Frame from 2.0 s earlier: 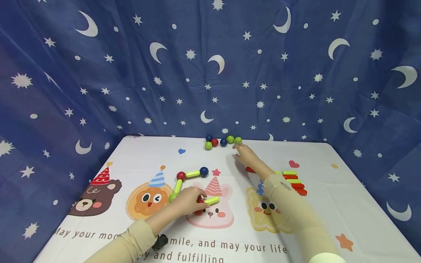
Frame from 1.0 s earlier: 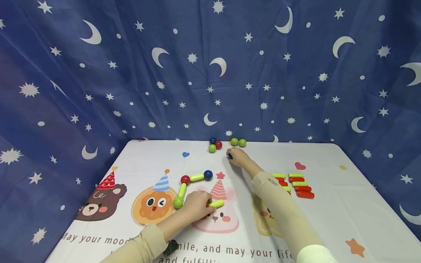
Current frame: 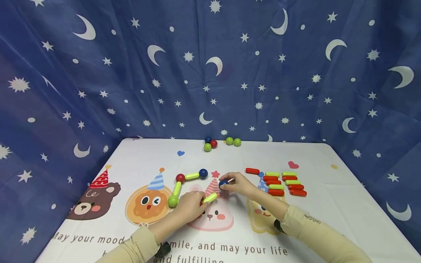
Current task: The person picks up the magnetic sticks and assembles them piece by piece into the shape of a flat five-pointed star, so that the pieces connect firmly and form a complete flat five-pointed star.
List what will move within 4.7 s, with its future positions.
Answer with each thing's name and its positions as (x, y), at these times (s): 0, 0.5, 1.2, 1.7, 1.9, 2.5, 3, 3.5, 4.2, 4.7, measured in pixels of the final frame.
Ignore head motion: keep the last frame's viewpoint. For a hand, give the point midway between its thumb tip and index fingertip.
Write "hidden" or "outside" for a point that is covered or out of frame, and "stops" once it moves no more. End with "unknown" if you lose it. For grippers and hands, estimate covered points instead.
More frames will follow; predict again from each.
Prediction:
magnetic stick and ball assembly: (192, 188) (192, 188) (193, 189) (192, 189) (192, 189) (194, 190) (195, 190) (195, 192) (202, 191) (212, 189)
blue magnetic ball: (223, 184) (219, 190) (215, 192) (216, 192) (215, 192) (216, 193) (216, 193) (216, 195) (221, 203) (224, 206)
red magnetic stick: (253, 171) (253, 171) (251, 171) (235, 172) (225, 174) (211, 181) (209, 182) (209, 184) (220, 190) (227, 195)
left hand: (206, 203) (206, 203) (203, 206) (203, 206) (203, 206) (203, 206) (199, 195) (177, 190) (182, 186) (196, 180)
right hand: (220, 183) (216, 188) (248, 170) (233, 172) (224, 174) (209, 180) (208, 181) (209, 179) (218, 183) (228, 183)

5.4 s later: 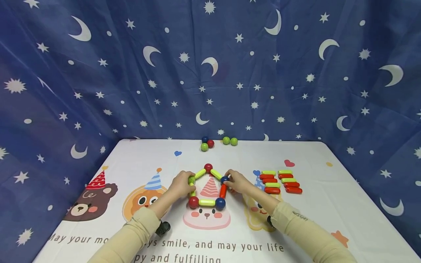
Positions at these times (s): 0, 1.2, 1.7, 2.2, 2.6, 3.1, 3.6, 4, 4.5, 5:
magnetic stick and ball assembly: (208, 187) (201, 187) (187, 179) stops
blue magnetic ball: (220, 203) (213, 204) (198, 194) stops
red magnetic stick: (223, 191) (216, 190) (203, 183) stops
red magnetic stick: (272, 191) (272, 191) (272, 191) (270, 190) (260, 193) (223, 196) (210, 193) stops
left hand: (195, 182) (216, 205) (202, 196) (201, 196) (201, 196) (201, 197) (201, 196) (201, 196) (202, 192) (201, 191)
right hand: (224, 180) (238, 181) (267, 185) (270, 193) (259, 196) (221, 197) (209, 195) (214, 190) (259, 187) (272, 187)

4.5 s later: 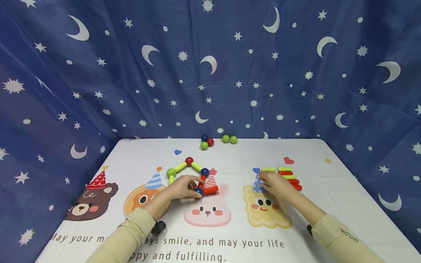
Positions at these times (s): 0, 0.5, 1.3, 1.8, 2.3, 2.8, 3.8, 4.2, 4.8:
yellow-green magnetic stick: (270, 182) (270, 182) (231, 178) (217, 176) (212, 177) stops
green magnetic ball: (234, 140) (234, 140) (234, 140) (234, 140) (234, 140) (234, 140) (234, 140) (232, 140) (234, 151)
right hand: (259, 185) (272, 185) (231, 181) (218, 179) (213, 179) (214, 172) (233, 140) (231, 140) (232, 150)

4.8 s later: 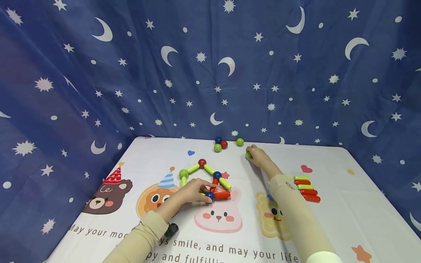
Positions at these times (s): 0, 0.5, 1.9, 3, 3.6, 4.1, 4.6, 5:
magnetic stick and ball assembly: (201, 180) (202, 181) (203, 181) (204, 184) (207, 189) (200, 189) stops
blue magnetic ball: (210, 197) (210, 196) (210, 196) (210, 197) (200, 200) (190, 198) (189, 198) hidden
red magnetic stick: (214, 185) (214, 184) (214, 185) (215, 188) (211, 196) (202, 196) stops
red magnetic stick: (222, 195) (223, 195) (222, 195) (222, 199) (209, 209) (198, 209) stops
yellow-green magnetic stick: (225, 183) (225, 183) (226, 184) (227, 188) (221, 202) (211, 204) stops
green magnetic ball: (249, 155) (248, 158) (235, 191) (235, 197) (220, 218) (208, 219) stops
left hand: (214, 193) (214, 193) (214, 194) (215, 193) (206, 199) (196, 201) (195, 202) (205, 194)
right hand: (246, 153) (246, 158) (233, 190) (233, 198) (218, 219) (207, 221) (227, 219) (255, 196)

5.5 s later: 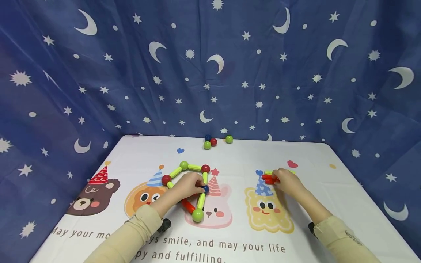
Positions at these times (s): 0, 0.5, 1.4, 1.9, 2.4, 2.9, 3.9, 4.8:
red magnetic stick: (189, 207) (189, 206) (188, 205) (189, 206) (189, 207) (189, 207) (189, 206) (175, 204)
yellow-green magnetic stick: (201, 202) (201, 201) (201, 201) (201, 201) (202, 202) (201, 202) (202, 201) (187, 203)
green magnetic ball: (198, 216) (198, 215) (198, 215) (198, 215) (198, 215) (199, 216) (199, 215) (179, 214)
red magnetic stick: (271, 181) (263, 186) (218, 188) (217, 187) (216, 187) (217, 187) (217, 187) (208, 195)
red magnetic stick: (268, 177) (268, 177) (268, 177) (268, 177) (267, 176) (256, 175) (214, 171) (213, 178)
right hand: (273, 182) (264, 188) (219, 188) (226, 180) (265, 176) (253, 177) (214, 171) (214, 179)

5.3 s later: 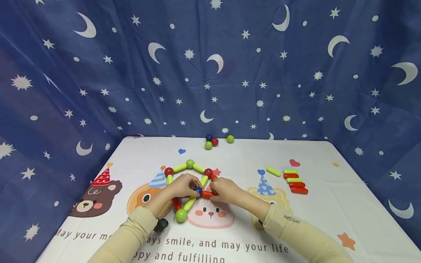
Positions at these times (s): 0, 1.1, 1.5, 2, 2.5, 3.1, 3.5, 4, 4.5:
green magnetic ball: (209, 145) (209, 145) (208, 146) (211, 152) (221, 155) (228, 163) (230, 174) (223, 189) (222, 190)
right hand: (212, 195) (217, 160) (208, 147) (210, 152) (219, 156) (226, 163) (228, 175) (222, 190) (217, 191)

